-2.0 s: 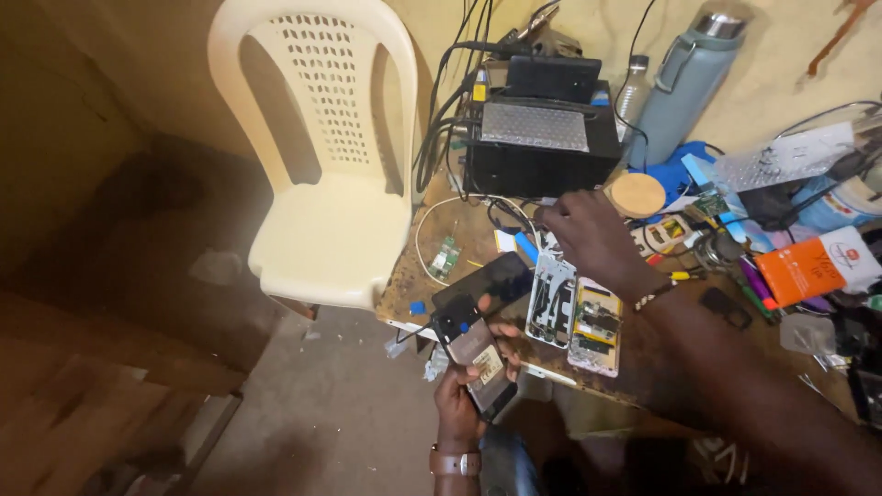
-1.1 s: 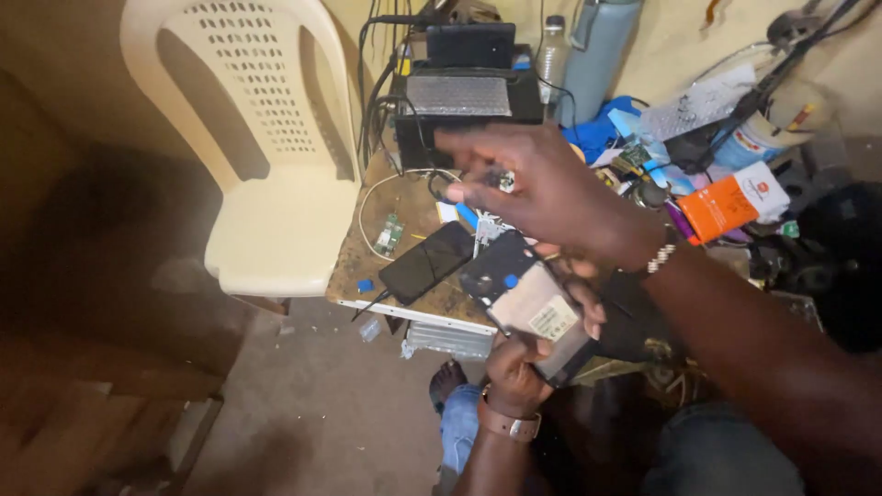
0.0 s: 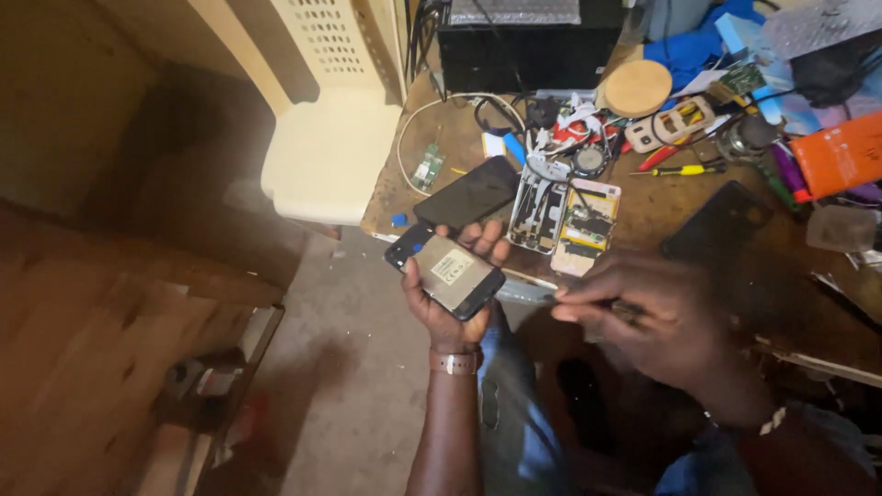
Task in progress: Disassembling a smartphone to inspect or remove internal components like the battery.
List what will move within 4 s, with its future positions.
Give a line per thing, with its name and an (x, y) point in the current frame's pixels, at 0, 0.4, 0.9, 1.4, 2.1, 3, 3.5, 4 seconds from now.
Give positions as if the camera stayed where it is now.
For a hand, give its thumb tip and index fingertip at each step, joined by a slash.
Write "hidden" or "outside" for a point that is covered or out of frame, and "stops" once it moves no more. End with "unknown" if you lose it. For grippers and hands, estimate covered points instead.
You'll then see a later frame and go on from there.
black smartphone with back cover removed: (445, 271) (466, 276) (462, 275) (460, 274) stops
black charging cable: (568, 193) (565, 217) (557, 237) (554, 240) (552, 241) (552, 245) (545, 248) (545, 248)
left hand: (411, 262)/(445, 232) (424, 266)/(468, 237) (431, 266)/(461, 239) (434, 266)/(459, 236) (436, 268)/(456, 237) (452, 275)/(453, 244) stops
right hand: (560, 308)/(569, 298) (528, 318)/(527, 317) (520, 328)/(518, 315) (520, 304)/(528, 301) (517, 300)/(526, 301) (526, 297)/(537, 306) (528, 299)/(537, 299) (532, 299)/(537, 298)

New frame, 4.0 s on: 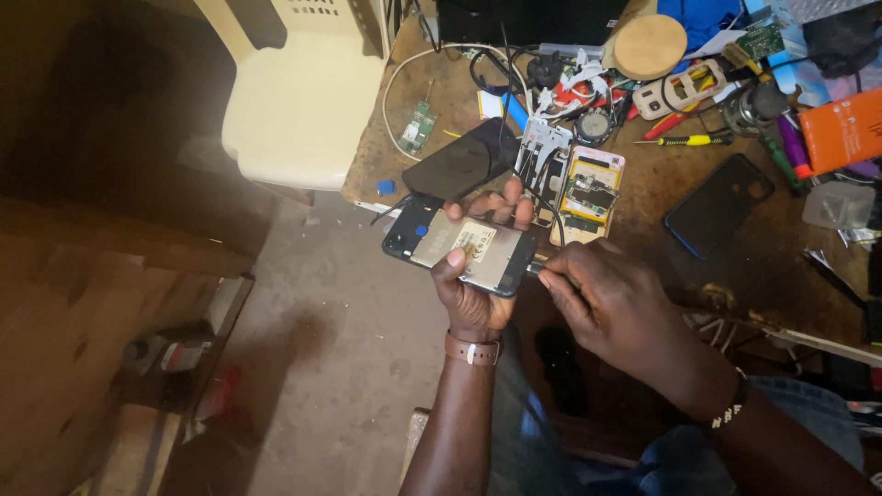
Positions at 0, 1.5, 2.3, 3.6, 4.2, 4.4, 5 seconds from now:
black smartphone with back cover removed: (460, 247) (461, 247) (504, 227) (493, 220) stops
black charging cable: (560, 223) (565, 222) (575, 309) (554, 322) stops
left hand: (463, 252)/(461, 219) (461, 250)/(464, 217) (507, 254)/(491, 195) (524, 244)/(481, 195) (524, 246)/(481, 195) (524, 246)/(480, 196) (524, 241)/(478, 184)
right hand: (546, 280)/(550, 278) (532, 293)/(549, 270) (557, 269)/(542, 247) (550, 270)/(528, 235) (551, 271)/(530, 238) (551, 270)/(531, 238) (559, 266)/(536, 234)

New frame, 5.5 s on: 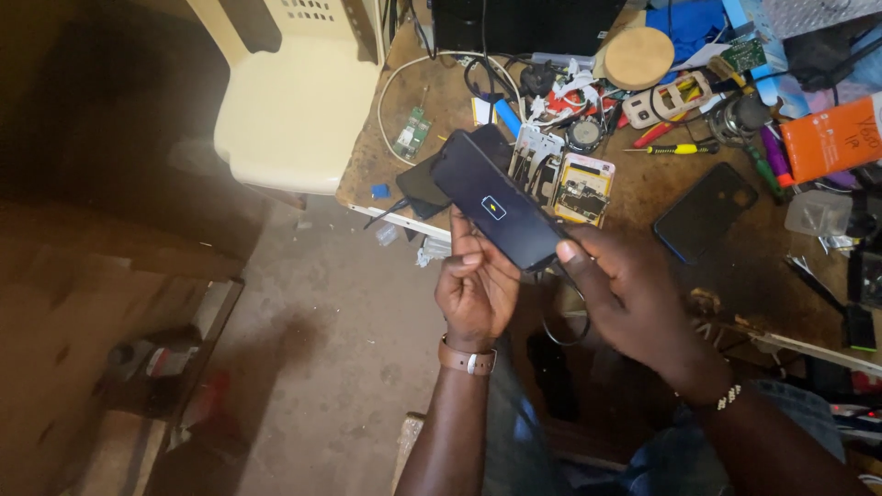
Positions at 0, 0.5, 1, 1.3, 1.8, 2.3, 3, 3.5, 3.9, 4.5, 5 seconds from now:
right hand: (570, 245)/(551, 247) (558, 247)/(579, 281) (558, 249)/(590, 285) (568, 248)/(548, 257) (555, 251)/(578, 284) stops

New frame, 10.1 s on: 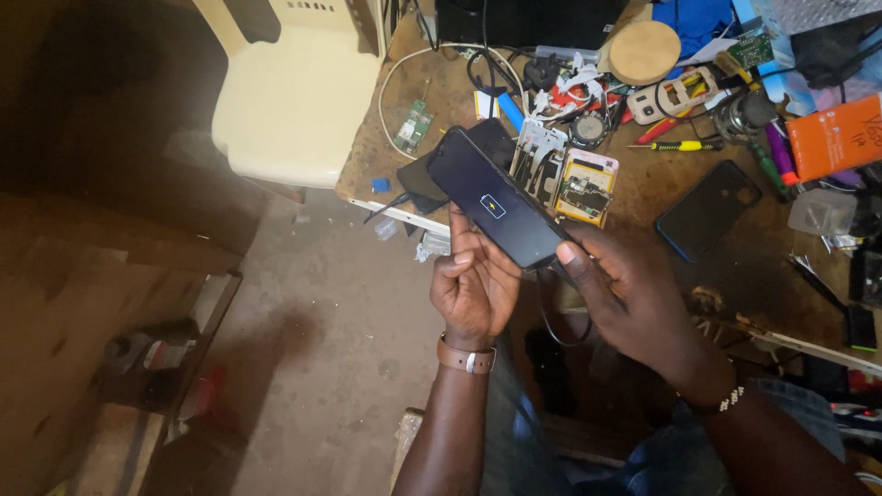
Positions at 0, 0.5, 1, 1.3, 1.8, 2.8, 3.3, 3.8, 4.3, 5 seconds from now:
black charging cable: (555, 338) (555, 338) (555, 337) (555, 337) (555, 338) (555, 338) (555, 337) (555, 337) (554, 337) (573, 308)
left hand: (467, 263)/(458, 197) (465, 262)/(458, 195) (465, 264)/(458, 201) (466, 264)/(459, 203) (467, 260)/(458, 202) (468, 255)/(460, 197) (469, 255)/(459, 197) (467, 260)/(458, 200) (468, 258)/(458, 198) (452, 262)/(446, 210)
right hand: (562, 245)/(588, 279) (570, 245)/(546, 249) (568, 246)/(566, 264) (565, 245)/(577, 273) (561, 246)/(582, 277) (565, 244)/(572, 270) (561, 245)/(591, 281) (565, 245)/(570, 271) (559, 245)/(590, 280) (734, 370)/(703, 369)

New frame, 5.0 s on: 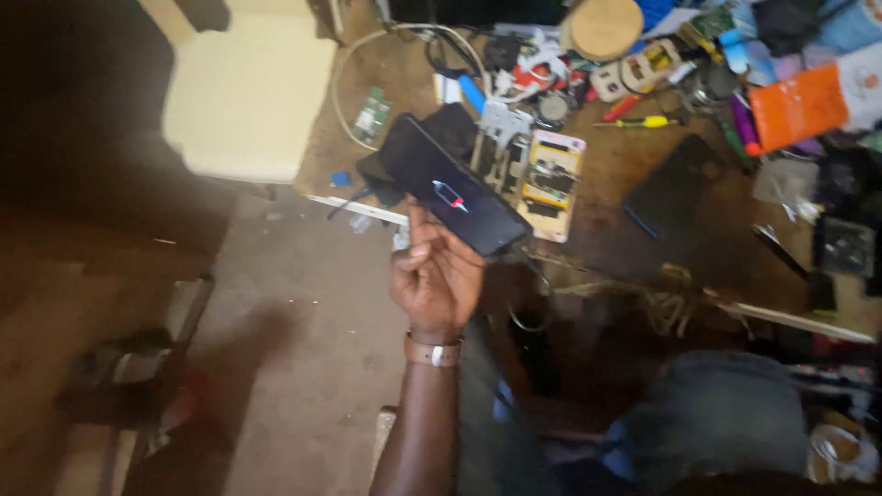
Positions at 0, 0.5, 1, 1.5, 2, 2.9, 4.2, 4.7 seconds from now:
right hand: (706, 346)/(677, 346) outside outside/(421, 483) outside/(404, 455) outside/(403, 457) outside/(404, 458) (462, 483)/(402, 455) (464, 485)/(403, 455)

